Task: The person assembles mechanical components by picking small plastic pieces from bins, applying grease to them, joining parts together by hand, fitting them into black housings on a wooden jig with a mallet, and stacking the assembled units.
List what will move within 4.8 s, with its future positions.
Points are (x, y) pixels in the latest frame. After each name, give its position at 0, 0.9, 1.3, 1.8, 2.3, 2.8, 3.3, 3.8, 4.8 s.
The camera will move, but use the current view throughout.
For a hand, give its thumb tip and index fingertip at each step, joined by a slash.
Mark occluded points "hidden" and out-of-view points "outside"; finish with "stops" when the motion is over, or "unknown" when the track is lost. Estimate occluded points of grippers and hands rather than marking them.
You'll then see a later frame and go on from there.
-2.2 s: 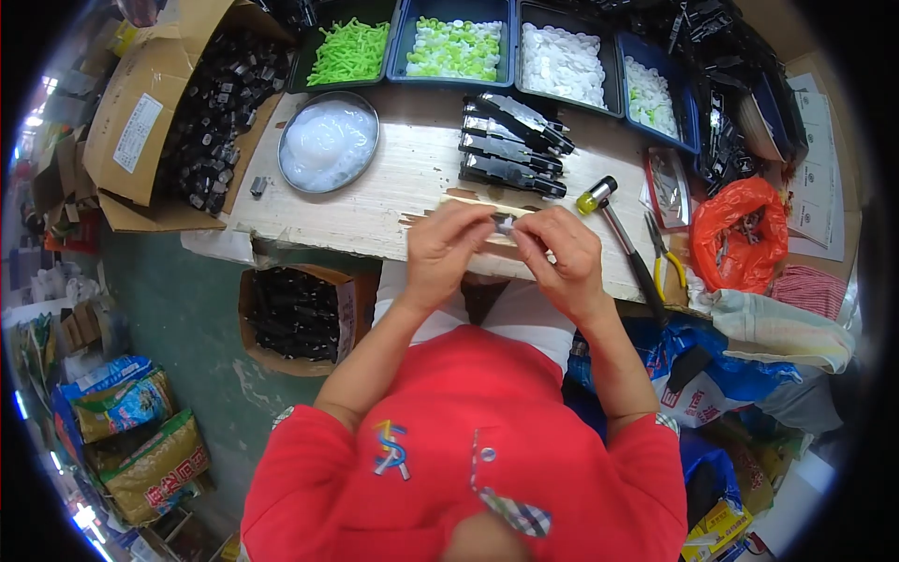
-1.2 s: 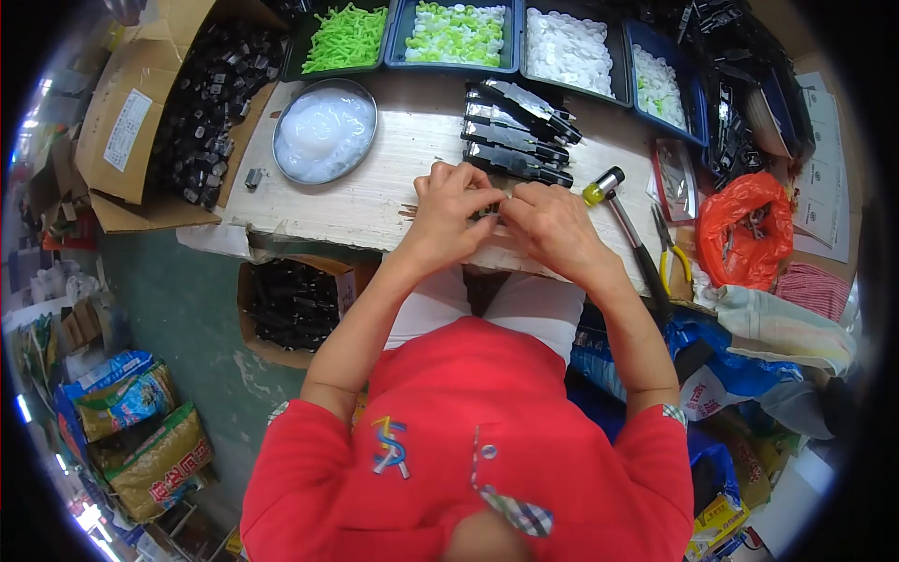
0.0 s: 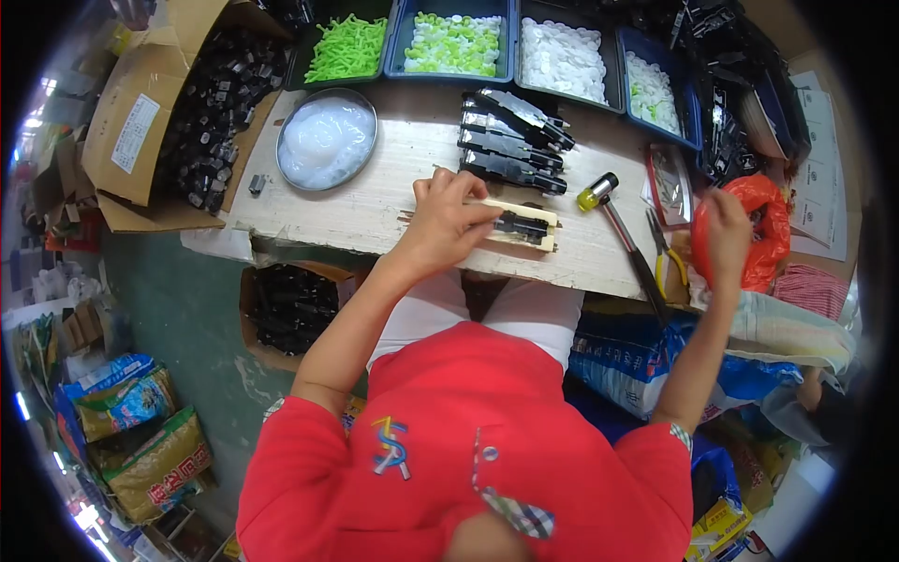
green plastic stick: hidden hidden (337, 51) (323, 159) (339, 174) (344, 167) (342, 162) (495, 202) (498, 211)
grey metal strip: hidden hidden hidden hidden (754, 245) (743, 220) (714, 197) (554, 205) (521, 211)
left hand: (487, 232)/(497, 212) (360, 53)/(354, 50) (337, 34)/(343, 31) (312, 158)/(313, 149) (333, 169)/(336, 165) (334, 170)/(337, 160) (338, 166)/(340, 153) (477, 203)/(486, 191) (479, 208)/(488, 200)
right hand: (712, 206)/(710, 196) (741, 252)/(742, 238) (722, 229)/(724, 213) (725, 209)/(724, 195) (746, 248)/(746, 237) (743, 238)/(741, 211) (722, 207)/(714, 186) (548, 213)/(546, 198) (530, 232)/(528, 210)

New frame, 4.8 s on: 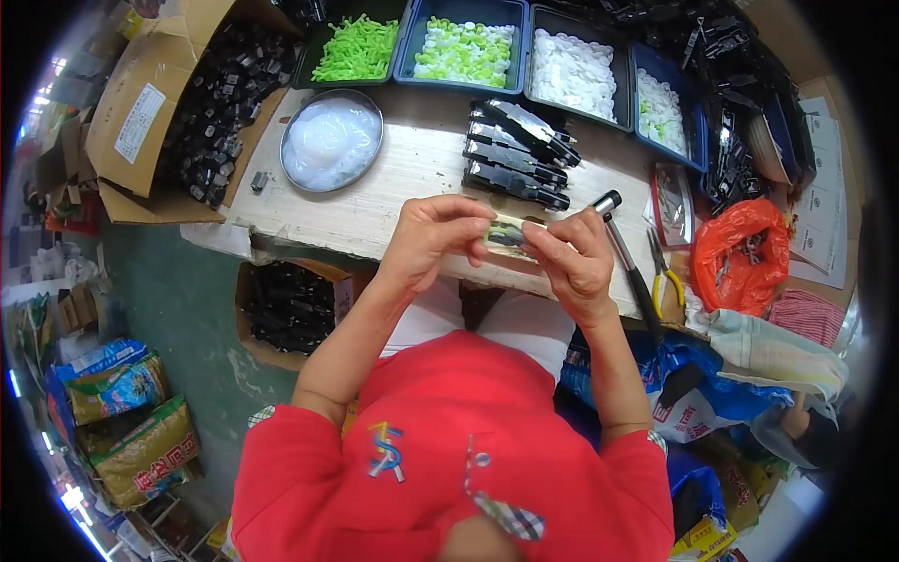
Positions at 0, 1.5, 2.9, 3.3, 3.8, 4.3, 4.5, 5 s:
black housing cover: hidden hidden (731, 133) (745, 149) (568, 202) (499, 228) (485, 226) (472, 224)
left hand: (480, 222)/(490, 214) (492, 239)/(494, 221) (490, 243)/(500, 233) (492, 240)/(497, 232) (461, 238)/(466, 214) (437, 232)/(441, 210) (439, 234)/(443, 207) (449, 236)/(460, 202)
right hand: (530, 248)/(530, 227) (545, 246)/(546, 233) (709, 152)/(713, 152) (738, 148)/(749, 145) (582, 209)/(570, 206) (502, 247)/(503, 211) (493, 245)/(492, 213) (481, 240)/(477, 211)

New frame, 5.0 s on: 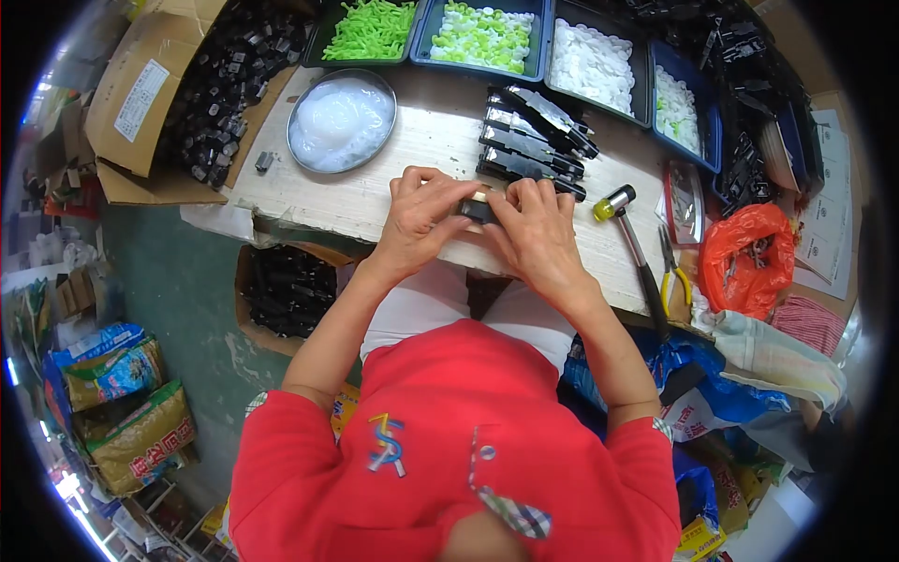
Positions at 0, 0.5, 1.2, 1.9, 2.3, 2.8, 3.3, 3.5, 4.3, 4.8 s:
yellow-faced mallet: (636, 247) (634, 239) (595, 251) (583, 252) (571, 222) (560, 203) (537, 223) (628, 217) stops
black housing: (485, 215) (485, 215) (485, 215) (485, 215) (485, 215) (485, 215) (485, 215) (518, 227) (559, 120) (541, 117)
black housing cover: (489, 212) (517, 222) (510, 221) (510, 221) (510, 221) (510, 221) (510, 221) (517, 223) (559, 115) (541, 114)
left hand: (463, 223)/(477, 188) (461, 224)/(504, 218) (468, 223)/(522, 227) (469, 218)/(514, 189) (467, 218)/(499, 170) (513, 272)/(527, 254) (511, 274)/(525, 255) (494, 239)/(510, 219) (535, 136)/(561, 123) (466, 127)/(472, 102)
right hand: (496, 228)/(493, 198) (620, 232)/(628, 217) (587, 258)/(595, 248) (573, 254)/(576, 242) (547, 231)/(545, 213) (545, 202)/(541, 181) (522, 213)/(520, 199) (618, 206)/(617, 194) (652, 119)/(653, 102) outside

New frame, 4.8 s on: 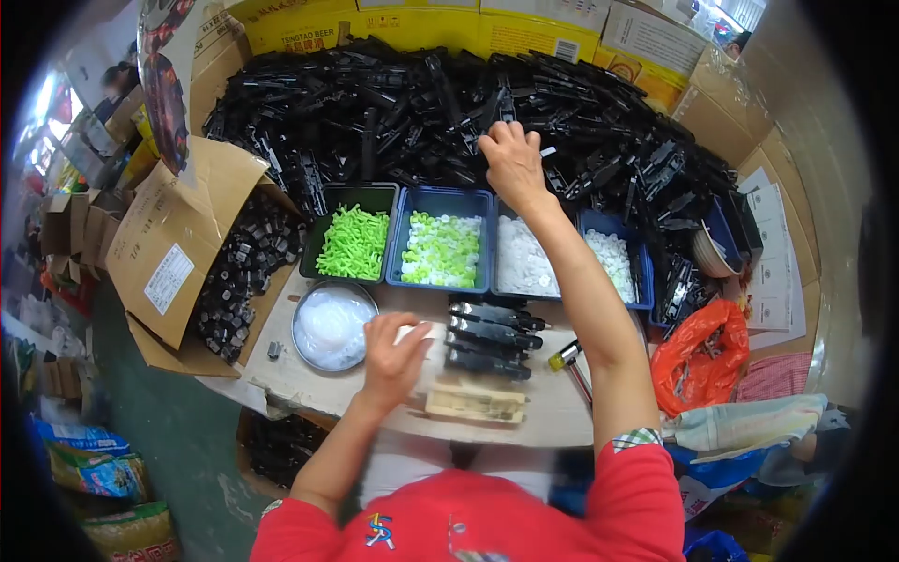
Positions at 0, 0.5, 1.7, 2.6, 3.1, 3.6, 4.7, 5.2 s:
bunch of black housings: hidden hidden hidden (304, 161) (453, 123) (537, 251) stops
bunch of black housings: hidden hidden hidden hidden hidden hidden (319, 165) (358, 149)
left hand: (432, 345)/(434, 330) (344, 356)/(344, 348) (309, 379)/(307, 373) (295, 384)/(294, 378) (304, 384)/(302, 378) (273, 373)/(261, 361) (287, 368)/(278, 357) (286, 368)/(279, 359)
right hand: (496, 158)/(484, 148) (458, 160)/(444, 141) (372, 180)/(360, 170) (307, 183)/(304, 149) (460, 166)/(452, 130) (427, 215)/(436, 186) (307, 207)/(319, 165) (352, 183)/(367, 139)

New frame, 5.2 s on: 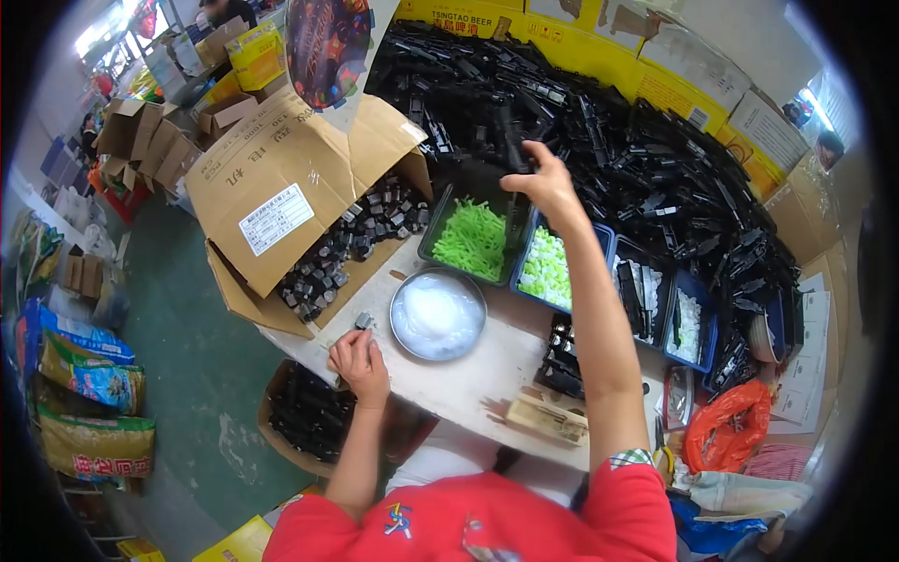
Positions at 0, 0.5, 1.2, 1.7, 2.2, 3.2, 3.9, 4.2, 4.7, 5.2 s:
small grey block: (364, 322) (364, 322) (364, 322) (365, 321) (487, 383) (518, 403) (531, 410) stops
black housing: hidden hidden (485, 170) (554, 400) (570, 427) (544, 418) (555, 422) (555, 422) (566, 426) (566, 426)
bunch of black housings: (514, 152) (564, 243) (564, 252) (564, 252) (564, 252) (564, 252) (564, 252) (564, 252) (564, 252) (571, 254)
left hand: (374, 344)/(370, 333) (374, 345)/(370, 332) (374, 341)/(358, 323) (368, 328)/(362, 316) (481, 391)/(484, 370) (513, 417)/(524, 399) (529, 408)/(528, 403) (528, 407)/(525, 405) (545, 342)/(544, 341) (552, 267)/(559, 252)
right hand: (508, 184)/(527, 146) (569, 233)/(588, 199) (473, 202)/(486, 195) (568, 407)/(560, 387) (531, 434)/(529, 411) (535, 435)/(539, 413) (571, 430)/(574, 424) (573, 426)/(576, 421) (673, 411)/(675, 404) (697, 411)/(698, 405)

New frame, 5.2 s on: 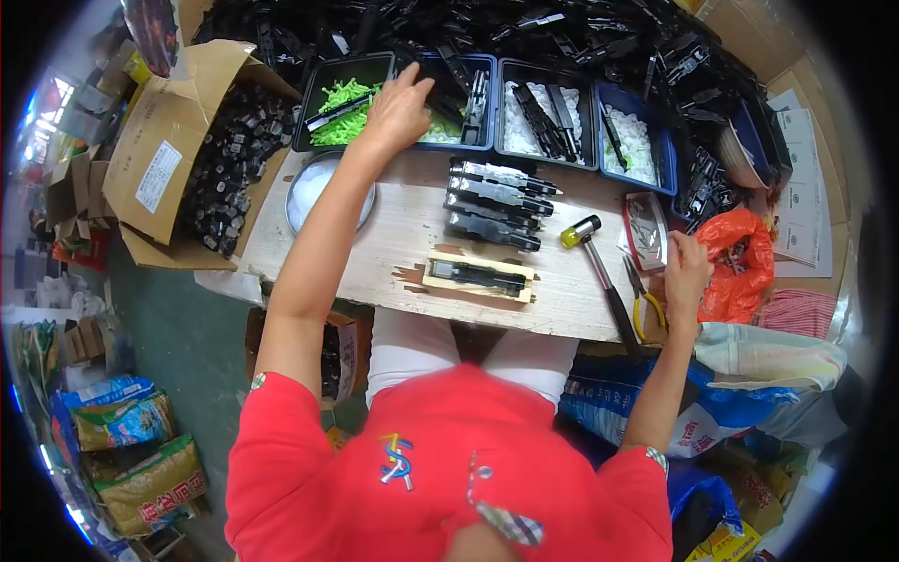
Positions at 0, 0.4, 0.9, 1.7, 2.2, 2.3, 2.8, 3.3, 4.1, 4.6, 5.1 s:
small white plastic wheel: hidden hidden hidden (424, 211) (464, 284) (470, 286) (463, 288) (457, 279) (456, 266) hidden hidden
small metal spring: hidden hidden hidden hidden (539, 276) (494, 284) (467, 288) (462, 280) hidden hidden hidden
left hand: (420, 108)/(427, 92) (435, 135)/(426, 124) (432, 130)/(426, 120) (427, 207)/(430, 194) (463, 283)/(469, 274) (468, 292)/(474, 279) (463, 294)/(467, 268) (453, 285)/(459, 268) (449, 270)/(454, 255) (456, 271)/(454, 259) (522, 126)/(526, 124)
right hand: (672, 243)/(672, 236) (668, 256)/(668, 250) (647, 255)/(645, 251) (649, 253)/(645, 242) (551, 271)/(548, 261) (509, 278)/(505, 272) (475, 284)/(475, 281) (470, 284)/(471, 276) (470, 271)/(468, 267) (530, 256)/(527, 250) (637, 252)/(639, 241)

